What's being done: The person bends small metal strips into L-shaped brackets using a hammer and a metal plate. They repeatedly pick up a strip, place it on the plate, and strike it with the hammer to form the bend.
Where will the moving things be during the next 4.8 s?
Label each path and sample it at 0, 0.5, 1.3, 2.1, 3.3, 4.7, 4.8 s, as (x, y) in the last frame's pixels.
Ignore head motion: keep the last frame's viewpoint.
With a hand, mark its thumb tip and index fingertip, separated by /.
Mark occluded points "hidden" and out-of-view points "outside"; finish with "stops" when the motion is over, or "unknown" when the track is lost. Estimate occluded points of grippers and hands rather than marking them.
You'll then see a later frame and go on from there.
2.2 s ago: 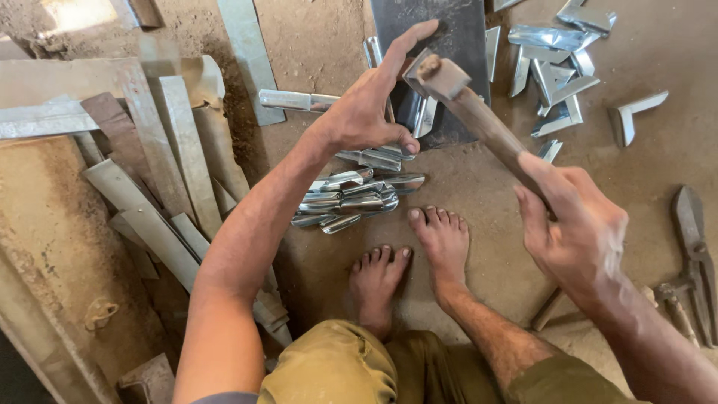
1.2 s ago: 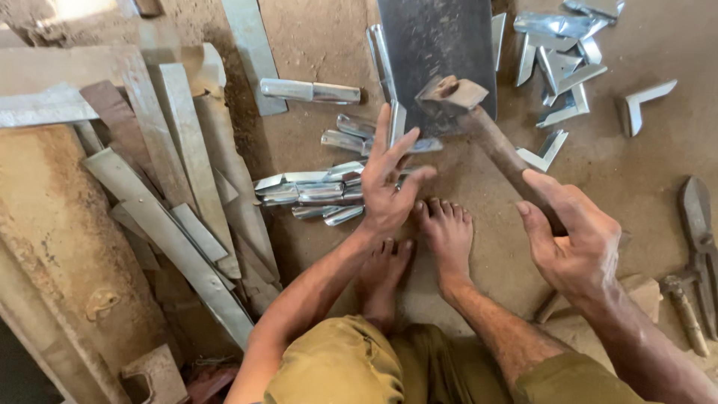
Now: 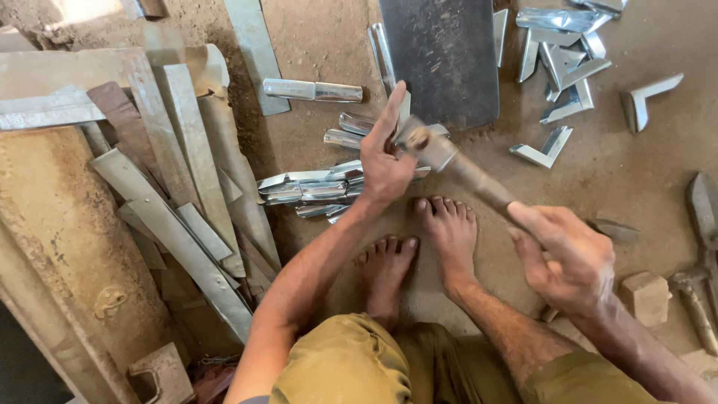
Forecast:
wooden-handled hammer: (471, 177) (521, 191) (488, 199) (490, 195) (465, 193) hidden hidden
shiny L-shaped metal bracket: (405, 123) (381, 131) (396, 149) (406, 129) (529, 84) (505, 69) (505, 69)
shiny folded metal strip: (313, 90) (313, 90) (313, 90) (313, 90) (313, 90) (455, 196) (461, 199)
left hand: (435, 142)/(407, 75) (366, 124)/(372, 92) (393, 160)/(378, 129) (433, 133)/(408, 67) (419, 82)/(407, 17) (473, 227)/(470, 154) (454, 243)/(466, 152)
right hand: (516, 226)/(518, 200) (538, 233)/(551, 213) (499, 238)/(511, 216) (509, 242)/(527, 211) (501, 242)/(503, 227) (450, 217)/(455, 206) (454, 221)/(454, 207)

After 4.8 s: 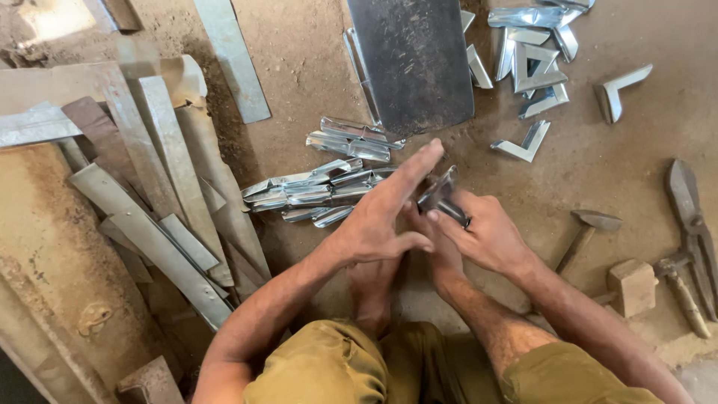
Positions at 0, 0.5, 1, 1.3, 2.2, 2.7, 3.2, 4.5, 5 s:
wooden-handled hammer: hidden (451, 190) (481, 218) (458, 183) (449, 173) (528, 140) (524, 153) (484, 98) (487, 146)
shiny folded metal strip: (440, 196) (407, 184) (393, 138) (385, 119) (385, 119) (410, 46) (411, 144) (406, 90) (403, 89)
left hand: (435, 240)/(440, 150) (416, 204)/(389, 148) (405, 149)/(369, 90) (403, 136)/(370, 70) (398, 144)/(370, 75) (433, 107)/outside (430, 182)/(418, 109) (413, 154)/(409, 22) (411, 158)/(416, 16)
right hand: (437, 219)/(437, 205) (463, 223)/(474, 191) (502, 253)/(518, 227) (483, 228)/(498, 194) (483, 209)/(488, 181) (533, 205)/(567, 176) (568, 226)/(582, 178) (510, 161)/(523, 132) (504, 186)/(519, 166)

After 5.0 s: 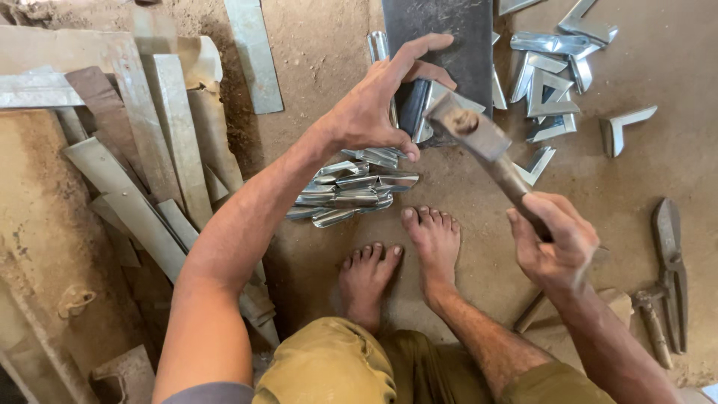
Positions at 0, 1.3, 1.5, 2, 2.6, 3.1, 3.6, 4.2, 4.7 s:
wooden-handled hammer: (499, 168) (553, 128) (561, 171) (523, 111) (526, 115) (528, 157) (453, 198) (456, 187) (504, 224)
shiny folded metal strip: (430, 103) (432, 97) (433, 100) (430, 101) (430, 99) (379, 138) (402, 141) (397, 139) (394, 131)
left hand: (424, 172)/(452, 33) (442, 165)/(427, 40) (435, 173)/(434, 33) (426, 175)/(437, 34) (425, 170)/(433, 30) (424, 185)/(400, 129) (434, 152)/(406, 78) (429, 150)/(394, 71) (432, 153)/(411, 96)
right hand: (510, 209)/(530, 192) (540, 175)/(559, 169) (528, 204)/(558, 198) (524, 200)/(537, 160) (525, 192)/(542, 158) (534, 213)/(554, 179) (494, 236)/(486, 212) (498, 223)/(496, 195) (507, 248)/(514, 225)

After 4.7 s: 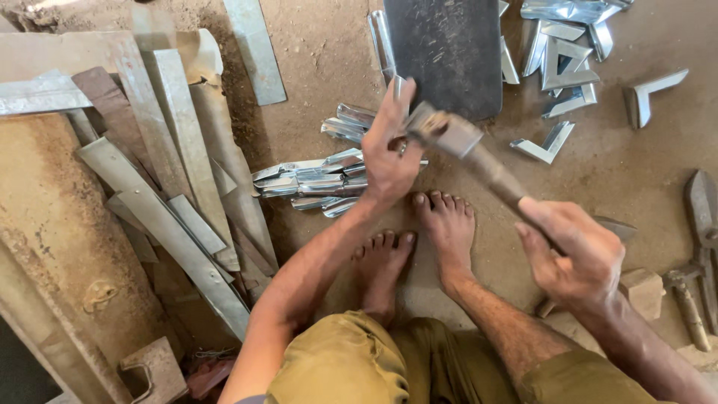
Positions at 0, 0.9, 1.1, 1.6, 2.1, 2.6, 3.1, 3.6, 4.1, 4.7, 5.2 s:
wooden-handled hammer: (494, 174) (513, 196) (480, 194) (500, 174) (500, 174) (500, 174) (500, 174) (500, 174) (500, 174) (500, 174) (541, 210)
shiny folded metal strip: (401, 112) (373, 142) (375, 142) (553, 33) stops
shiny folded metal strip: (383, 49) (383, 49) (383, 49) (383, 49) (383, 49) (359, 66) (444, 189) (443, 183) (460, 207) (428, 165) (420, 127)
left hand: (440, 132)/(415, 73) (351, 121)/(375, 99) (353, 118)/(386, 108) (380, 9)/outside (364, 77)/(353, 55) (344, 83)/(327, 48) (418, 199)/(429, 168) (453, 167)/(458, 164) (448, 243)/(466, 168) (438, 186)/(403, 122) (428, 143)/(401, 75)
right hand: (523, 227)/(530, 202) (533, 230)/(547, 214) (501, 232)/(506, 212) (501, 220)/(506, 205) (486, 214)/(486, 198) (478, 212)/(477, 195) (445, 212)/(461, 168) (447, 214)/(462, 205) (453, 226)/(442, 224) (479, 220)/(495, 200) (525, 252)/(544, 233)

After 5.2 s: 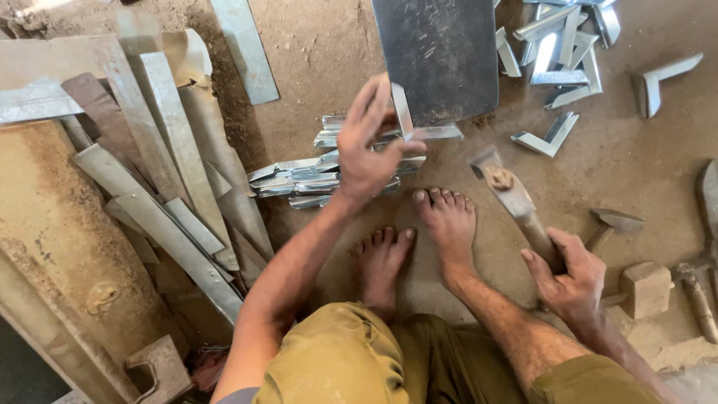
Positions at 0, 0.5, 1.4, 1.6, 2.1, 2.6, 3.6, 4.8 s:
wooden-handled hammer: (527, 219) (433, 177) (426, 174) (433, 178) (536, 142) (467, 155) (438, 106) (551, 137)
shiny folded metal strip: (409, 128) (404, 109) (404, 107) (403, 107) (429, 28) (432, 133) (425, 90) (436, 63)
left hand: (422, 141)/(391, 72) (415, 131)/(396, 57) (419, 135)/(395, 56) (423, 134)/(393, 54) (447, 90)/outside (445, 172)/(436, 100) (430, 155)/(428, 2) (475, 75)/outside
right hand: (525, 248)/(545, 229) (490, 206)/(507, 179) (500, 203)/(508, 177) (503, 203)/(512, 178) (558, 201)/(599, 169) (589, 226)/(613, 174) (528, 158)/(540, 120) (559, 189)/(587, 179)

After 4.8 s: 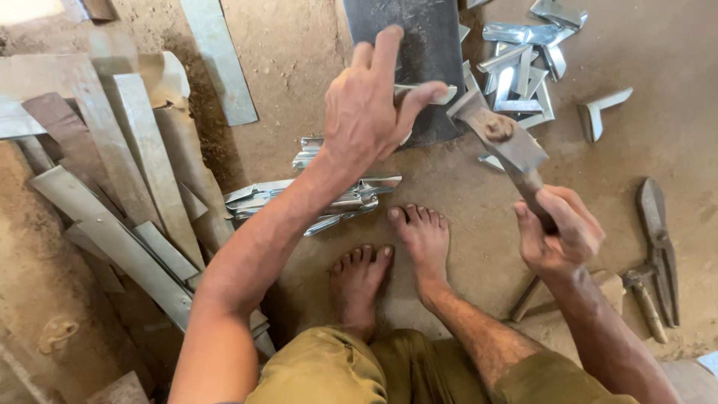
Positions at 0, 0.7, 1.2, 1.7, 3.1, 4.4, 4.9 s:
wooden-handled hammer: (519, 168) (482, 146) (459, 118) (500, 143) (486, 178) (457, 210) (444, 204)
shiny folded metal strip: (409, 94) (402, 116) (407, 110) (357, 139) (363, 157) (502, 97) (459, 161)
shiny folded metal strip: hidden hidden hidden (317, 145) (317, 145) (317, 145) (349, 145)
left hand: (444, 106)/(396, 27) (408, 174)/(403, 39) (409, 173)/(402, 29) (406, 178)/(378, 122) (380, 170)/(369, 126) (368, 117)/(356, 71) (342, 155)/(348, 116)
right hand: (522, 207)/(545, 198) (487, 190)/(502, 170) (492, 190)/(503, 151) (511, 202)/(529, 170) (502, 218)/(509, 196) (481, 243)/(486, 229) (459, 219)/(457, 203)

